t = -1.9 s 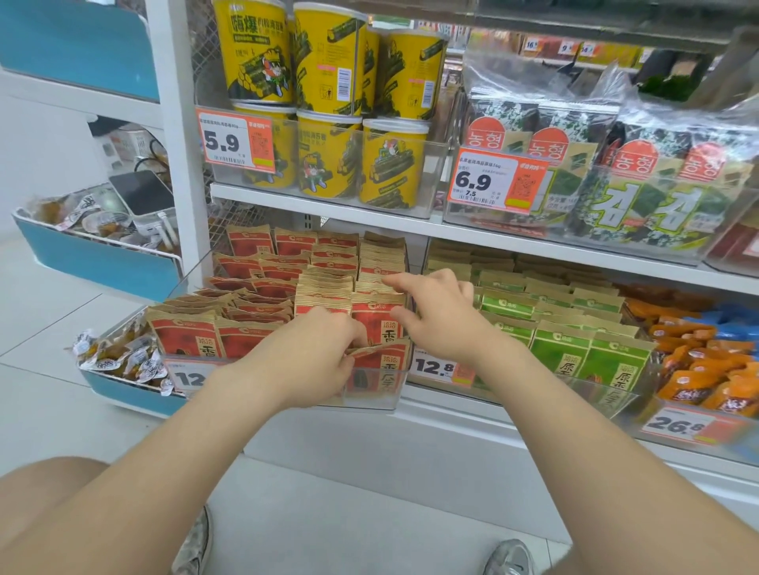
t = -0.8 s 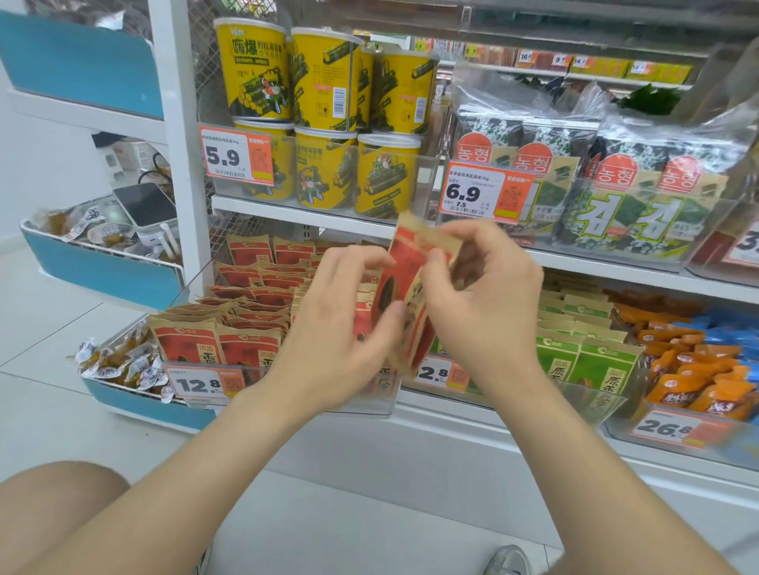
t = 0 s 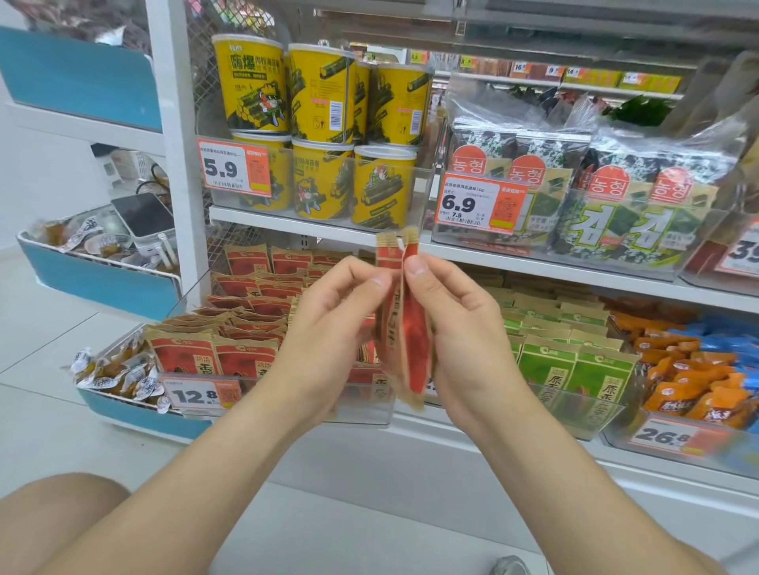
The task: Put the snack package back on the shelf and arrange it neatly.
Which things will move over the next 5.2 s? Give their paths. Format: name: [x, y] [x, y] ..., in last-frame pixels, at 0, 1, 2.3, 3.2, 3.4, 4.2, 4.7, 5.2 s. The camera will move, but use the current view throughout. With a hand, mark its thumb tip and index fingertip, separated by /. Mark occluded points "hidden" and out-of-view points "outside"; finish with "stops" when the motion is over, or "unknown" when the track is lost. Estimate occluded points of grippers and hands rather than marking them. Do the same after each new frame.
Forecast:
red and tan sunflower seed packet: [402, 320] [337, 291] [367, 270] [370, 266] [356, 288] [364, 337] [377, 337] [376, 342]
left hand: [387, 280]/[395, 291] [313, 243]/[324, 253] [361, 286]/[376, 270] [348, 273]/[374, 270] [331, 265]/[366, 288] [338, 271]/[368, 277] [383, 299]/[370, 291] [366, 297]/[362, 309]
right hand: [409, 271]/[397, 269] [352, 311]/[363, 301] [360, 314]/[397, 270] [392, 288]/[376, 300] [380, 319]/[375, 327] [388, 295]/[373, 303] [393, 287]/[387, 314] [385, 288]/[379, 311]

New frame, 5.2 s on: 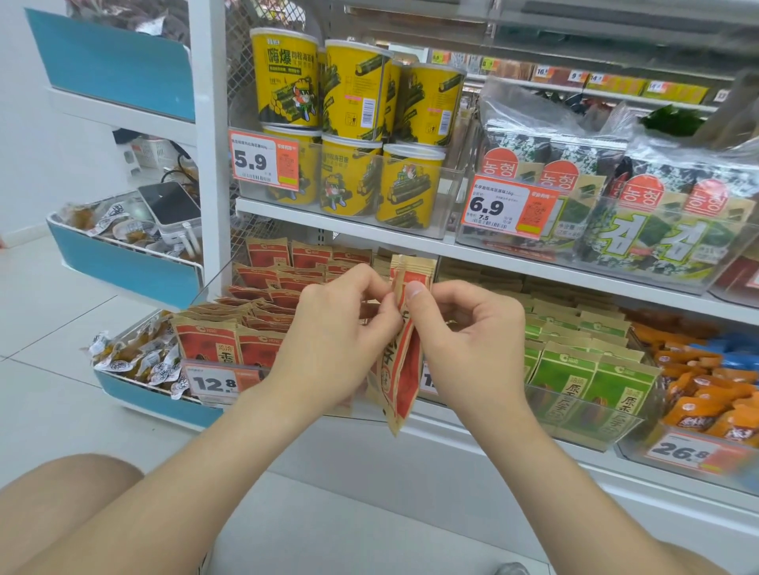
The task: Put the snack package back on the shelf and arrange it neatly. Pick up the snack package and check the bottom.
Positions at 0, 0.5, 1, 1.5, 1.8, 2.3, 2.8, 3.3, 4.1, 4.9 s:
red and tan sunflower seed packet: [402, 340] [401, 327] [401, 329] [388, 311] [374, 266] [406, 263] [386, 284] [403, 300] [396, 306] [404, 318]
left hand: [394, 295]/[390, 307] [396, 290]/[402, 277] [405, 296]/[410, 285] [378, 275]/[390, 282] [367, 259]/[370, 265] [402, 323]/[393, 276] [363, 268]/[386, 270] [376, 282]/[392, 293] [387, 279]/[398, 306] [396, 313]/[410, 307]
right hand: [414, 287]/[408, 310] [415, 278]/[410, 285] [425, 282]/[401, 293] [390, 300]/[398, 291] [390, 292]/[397, 291] [422, 271]/[417, 310] [395, 293]/[427, 277] [428, 282]/[426, 282] [390, 319]/[385, 346] [426, 265]/[431, 255]

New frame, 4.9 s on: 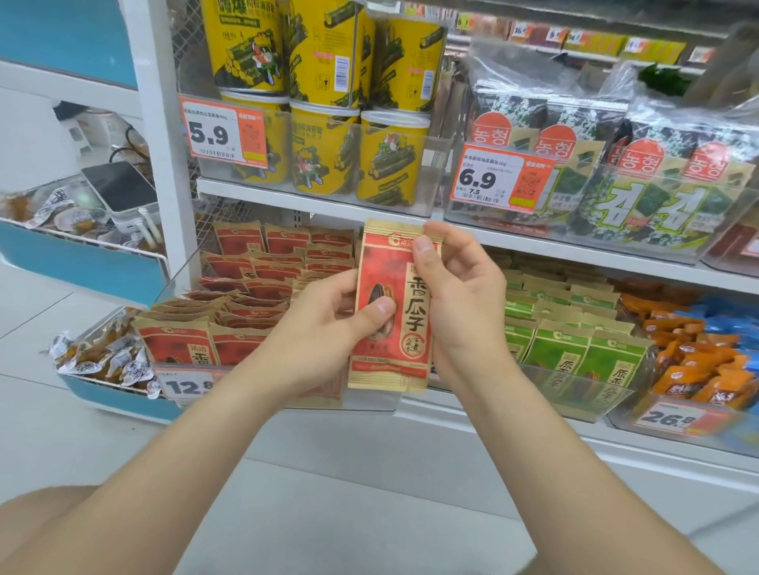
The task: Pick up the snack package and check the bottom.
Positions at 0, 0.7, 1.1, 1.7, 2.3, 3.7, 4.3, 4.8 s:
red and tan sunflower seed packet: [395, 306] [394, 292] [418, 249] hidden hidden hidden hidden outside
left hand: [386, 301]/[400, 293] [386, 237]/[401, 258] [404, 207]/[413, 231] outside unknown
right hand: [416, 247]/[421, 236] [431, 251]/[411, 271] [458, 225]/[440, 241] unknown

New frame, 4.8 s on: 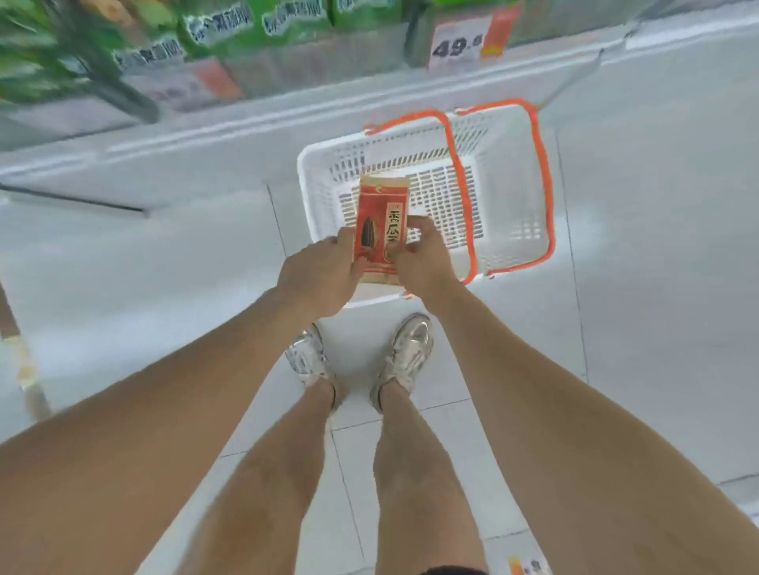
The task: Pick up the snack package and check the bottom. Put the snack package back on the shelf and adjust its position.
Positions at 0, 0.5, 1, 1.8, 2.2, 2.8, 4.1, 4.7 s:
red and tan sunflower seed packet: [381, 230] [353, 236] [350, 237] hidden hidden hidden hidden hidden
left hand: [362, 257]/[350, 235] [341, 275]/[328, 262] [323, 272]/[329, 260] unknown
right hand: [393, 249]/[396, 226] [363, 246]/[370, 220] [385, 257]/[379, 257] unknown

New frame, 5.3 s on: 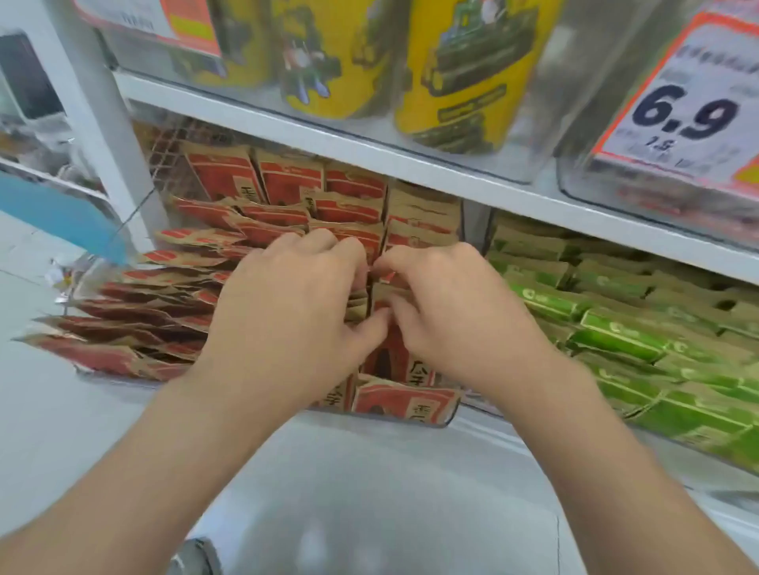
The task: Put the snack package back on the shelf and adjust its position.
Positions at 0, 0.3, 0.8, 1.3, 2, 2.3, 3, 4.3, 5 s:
red and tan sunflower seed packet: [394, 344] [404, 318] [456, 285] [513, 272] [403, 311] [412, 326] [459, 367] [450, 279] [436, 292]
left hand: [392, 308]/[354, 289] [402, 357]/[373, 301] [420, 319]/[417, 305] [446, 284]/[437, 278] [337, 270]/[378, 256] [387, 307]/[367, 250] [473, 350]/[477, 320] [415, 395]/[455, 292] [431, 363]/[412, 325]
right hand: [395, 291]/[376, 271] [412, 300]/[397, 281] [546, 308]/[521, 263] [673, 363]/outside [466, 361]/[442, 347] [457, 384]/[410, 288] [493, 368]/[480, 334] [478, 348]/[454, 401] [396, 429]/[460, 390]

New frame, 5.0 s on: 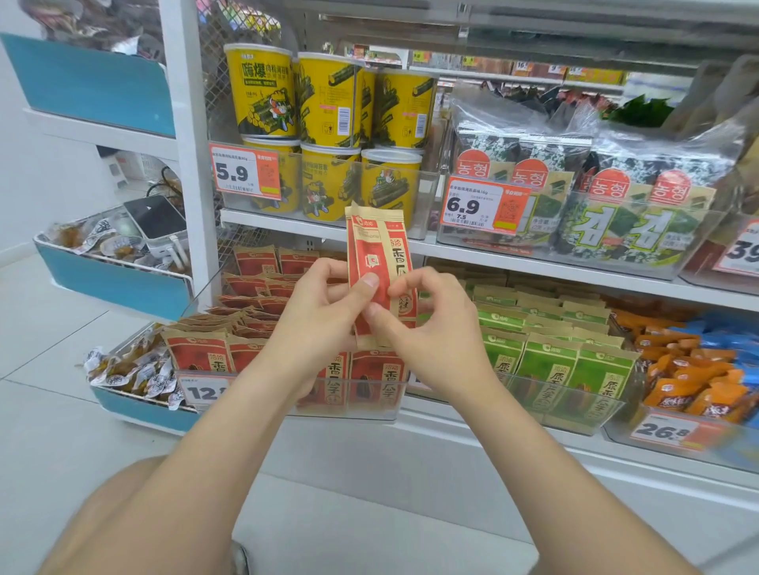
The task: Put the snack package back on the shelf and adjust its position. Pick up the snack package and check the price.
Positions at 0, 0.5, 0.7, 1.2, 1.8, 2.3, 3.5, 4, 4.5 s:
red and tan sunflower seed packet: [381, 275] [391, 301] [383, 308] [394, 322] [399, 330] [384, 313] [373, 288] [396, 252] [378, 262]
left hand: [375, 274]/[370, 276] [367, 276]/[386, 288] [358, 277]/[377, 269] [407, 296]/[383, 267] [379, 286]/[387, 304] [376, 266]/[377, 272] [360, 262]/[368, 265] [388, 305]/[390, 262] [370, 270]/[369, 259]
right hand: [367, 308]/[390, 295] [410, 283]/[403, 282] [402, 296]/[392, 285] [417, 273]/[403, 286] [414, 273]/[407, 309] [399, 274]/[383, 269] [378, 298]/[372, 278] [403, 279]/[396, 305] [356, 319]/[393, 306]

